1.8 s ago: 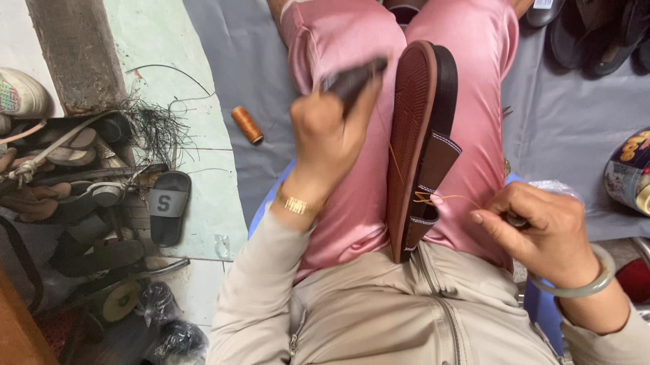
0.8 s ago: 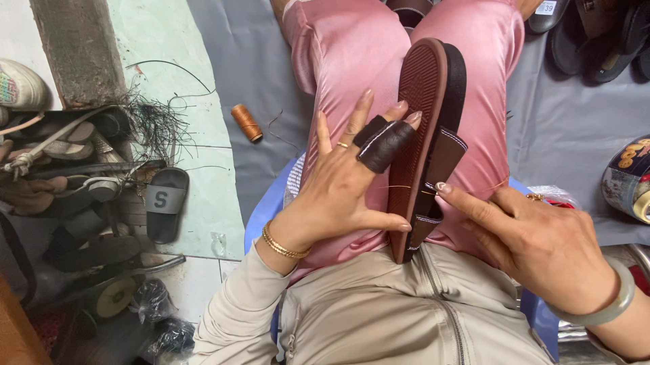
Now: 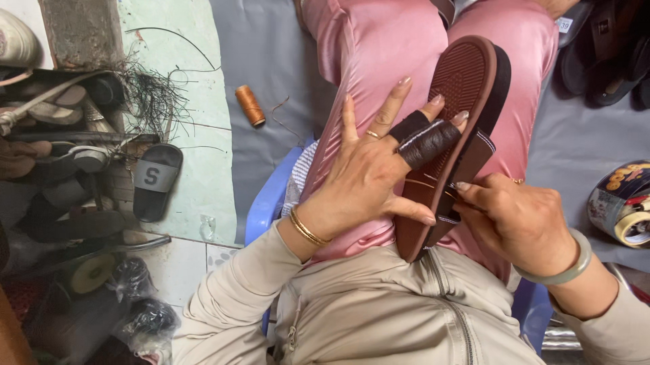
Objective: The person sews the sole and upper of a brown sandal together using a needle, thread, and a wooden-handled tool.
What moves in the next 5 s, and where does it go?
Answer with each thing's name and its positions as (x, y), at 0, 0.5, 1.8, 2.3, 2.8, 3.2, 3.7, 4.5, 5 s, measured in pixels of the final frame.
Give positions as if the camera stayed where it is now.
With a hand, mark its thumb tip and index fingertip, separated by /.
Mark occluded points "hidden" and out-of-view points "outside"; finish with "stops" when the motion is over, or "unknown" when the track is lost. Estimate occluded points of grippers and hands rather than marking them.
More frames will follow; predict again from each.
wooden-handled awl: (467, 199) (472, 199) (561, 223) (472, 221) (494, 221) (513, 221) (498, 208) (488, 203) (490, 200)
orange thread: (425, 184) (427, 183) (484, 211) (448, 199) (469, 207) (416, 128) (395, 180) (429, 180) (429, 180)
left hand: (433, 230)/(455, 126) (406, 210)/(411, 199) (448, 197)/(428, 148) (405, 197)/(404, 166) (402, 187)/(428, 177) outside (288, 89)/(262, 64) (440, 234)/(460, 130) (445, 234)/(457, 142)
right hand: (459, 206)/(466, 190) (464, 209)/(471, 168) (535, 216)/(530, 235) (460, 204)/(475, 199) unknown

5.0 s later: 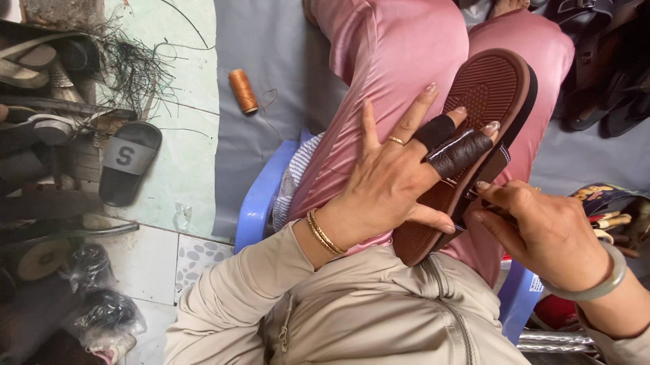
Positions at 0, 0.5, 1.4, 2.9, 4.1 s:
orange thread: (449, 182) (436, 181) (488, 208) hidden hidden
left hand: (448, 237)/(476, 146) (424, 214)/(432, 195) (436, 245)/(386, 247) outside outside
right hand: (479, 219)/(490, 196) (479, 219)/(486, 176) (540, 274)/(512, 278) outside outside

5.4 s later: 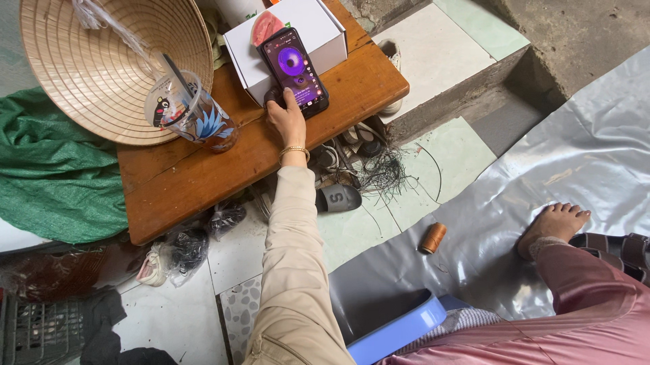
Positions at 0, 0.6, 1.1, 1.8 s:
left hand: (286, 90)/(283, 98) (298, 97)/(284, 92) (363, 128)/(363, 134) outside
right hand: (573, 239)/(576, 210) (577, 237)/(586, 212) (545, 245)/(583, 229) outside

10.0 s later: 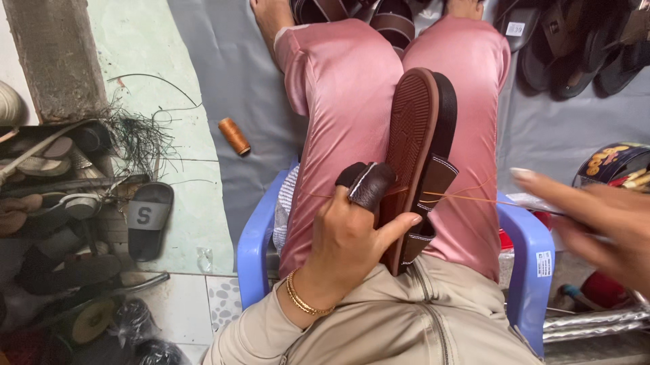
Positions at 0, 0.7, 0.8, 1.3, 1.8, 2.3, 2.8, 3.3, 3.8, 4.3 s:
brown sandal: (418, 170) (418, 174) (419, 173) (417, 166) (417, 166) (417, 166) (418, 166) (424, 162) (435, 160) (412, 163)
wooden-handled awl: (569, 218) (453, 214) (461, 218) (476, 212) (490, 206) (463, 200) (466, 200) (459, 189) (478, 179) (459, 186)
orange thread: (447, 196) (432, 203) (437, 202) (438, 195) (393, 154) (385, 180) stops
left hand: (416, 221)/(359, 236) (415, 250)/(378, 220) (412, 250)/(387, 196) (374, 162)/(382, 159) outside (378, 194)/(353, 110) (413, 228)/(414, 117) (426, 231)/(424, 117) (354, 204)/(346, 214) (389, 201)/(388, 159)
right hand: (557, 225)/(525, 175) (437, 210)/(459, 208) (454, 207)/(479, 204) (508, 208)/(497, 176) (463, 196)/(489, 208) (477, 210)/(445, 182) (482, 212)/(446, 182) (454, 195)/(446, 173) (473, 195)/(475, 151) (449, 202)/(446, 147)

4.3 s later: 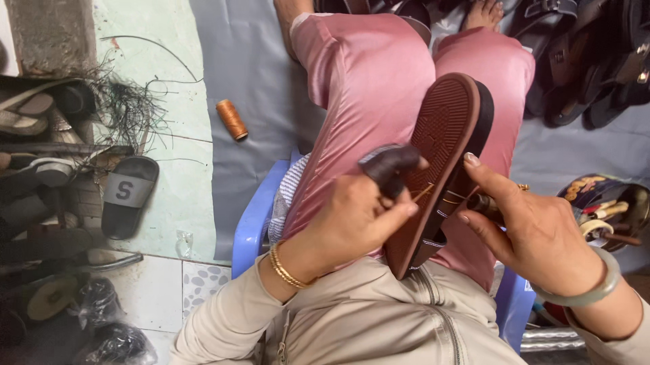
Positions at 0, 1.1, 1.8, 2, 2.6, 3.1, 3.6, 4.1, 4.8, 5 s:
wooden-handled awl: (481, 203) (474, 231) (538, 223) (517, 216) (502, 211) (501, 206) (482, 196) (494, 195) (494, 204) (610, 233)
orange thread: (421, 193) (456, 207) (470, 196) (420, 137) (397, 180) (431, 179) (431, 179) (426, 183) (427, 187) (467, 194)
left hand: (419, 209)/(424, 168) (431, 255)/(384, 230) (456, 59)/(430, 79) outside (336, 122)/(330, 79) (437, 227)/(459, 122) (437, 228)/(467, 124) (400, 181)/(399, 173) (454, 221)/(421, 157) (445, 214)/(405, 177)
right hand: (467, 217)/(475, 164) (472, 216)/(482, 222) (508, 222)/(501, 191) (493, 205)/(505, 219) (507, 222)/(487, 190) (500, 216)/(479, 187) (483, 198)/(471, 178) (481, 209)/(487, 167) (475, 213)/(469, 170) (565, 234)/(540, 188)

